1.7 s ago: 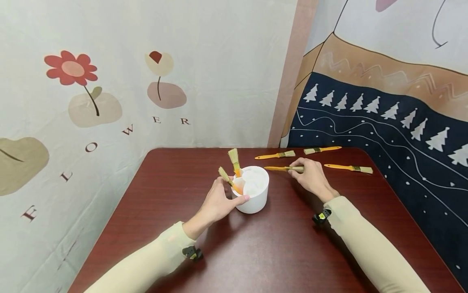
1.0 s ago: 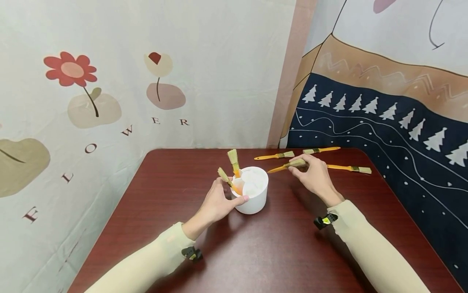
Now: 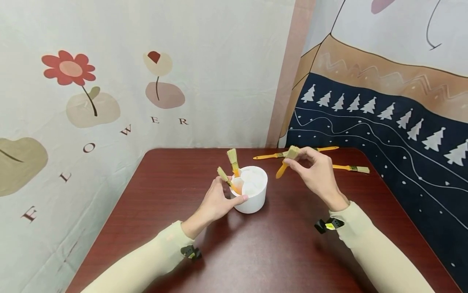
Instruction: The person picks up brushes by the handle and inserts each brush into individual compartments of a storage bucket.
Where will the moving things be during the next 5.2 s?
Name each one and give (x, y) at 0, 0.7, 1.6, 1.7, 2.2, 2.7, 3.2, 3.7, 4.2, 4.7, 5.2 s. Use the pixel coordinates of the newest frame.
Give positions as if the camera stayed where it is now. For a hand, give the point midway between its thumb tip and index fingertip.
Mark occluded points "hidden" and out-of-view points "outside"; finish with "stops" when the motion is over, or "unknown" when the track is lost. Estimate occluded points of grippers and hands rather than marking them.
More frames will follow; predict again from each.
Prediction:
yellow-handled paintbrush: (287, 162) (280, 163) (261, 174) (258, 176) (253, 182) (250, 187) (247, 191) (244, 191) (242, 190) (240, 189) (239, 189)
right hand: (283, 159) (277, 162) (256, 176) (254, 178) (249, 185) (246, 189) (243, 194) (241, 194) (248, 190) (261, 180) (269, 170)

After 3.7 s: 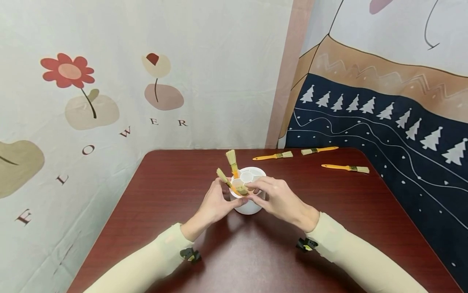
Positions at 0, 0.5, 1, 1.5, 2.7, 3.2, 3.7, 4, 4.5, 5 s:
yellow-handled paintbrush: (244, 192) (242, 191) (240, 190) (238, 190) (238, 190) (236, 188) (234, 186) (234, 185) stops
yellow-handled paintbrush: (275, 156) (275, 156) (275, 156) (275, 156) (275, 156) (275, 155) (274, 156) (275, 156) (280, 164) (285, 168)
right hand: (241, 195) (248, 191) (261, 181) (269, 170) (274, 164) (270, 164) (267, 164) (267, 164) (269, 168) (274, 173)

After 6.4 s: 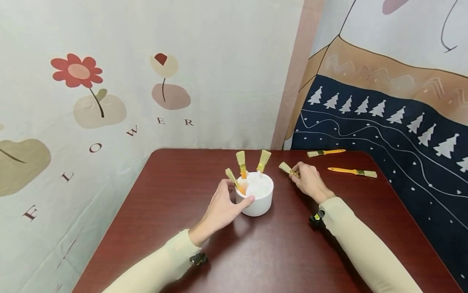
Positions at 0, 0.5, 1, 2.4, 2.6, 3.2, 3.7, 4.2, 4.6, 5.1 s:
yellow-handled paintbrush: (295, 175) (299, 181) (294, 180) (279, 173) (276, 172) (268, 170) (262, 172) (257, 178) (254, 184) (250, 190)
right hand: (286, 173) (287, 175) (285, 176) (272, 173) (270, 172) (264, 172) (259, 174) (253, 179) (250, 186) (247, 194)

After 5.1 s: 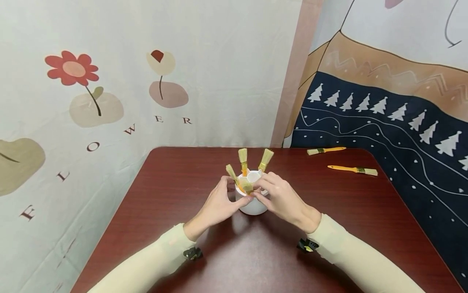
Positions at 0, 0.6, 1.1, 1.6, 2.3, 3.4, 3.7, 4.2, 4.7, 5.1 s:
yellow-handled paintbrush: (237, 181) (237, 181) (236, 177) (237, 173) (238, 172) stops
yellow-handled paintbrush: (249, 190) (247, 191) (246, 190) (243, 189) (242, 188) (240, 187) stops
yellow-handled paintbrush: (353, 169) (353, 169) (353, 169) (353, 169) (353, 169) (350, 170) (345, 174) (344, 175) (339, 177) (326, 179)
right hand: (247, 193) (247, 193) (261, 182) (288, 176) (321, 170) (346, 172) (342, 173) (341, 175) (337, 179) (323, 181)

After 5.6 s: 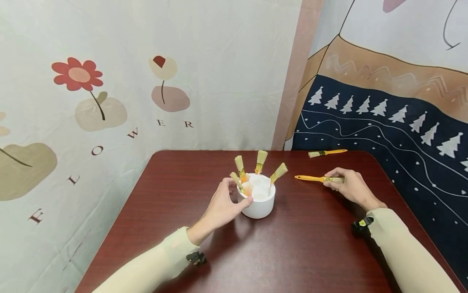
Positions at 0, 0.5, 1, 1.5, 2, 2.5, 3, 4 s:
yellow-handled paintbrush: (321, 179) (321, 176) (322, 173) (320, 172) (318, 174) (315, 175) (310, 176) (294, 178)
right hand: (319, 181) (319, 176) (319, 172) (316, 170) (315, 171) (310, 172) (305, 173) (292, 175)

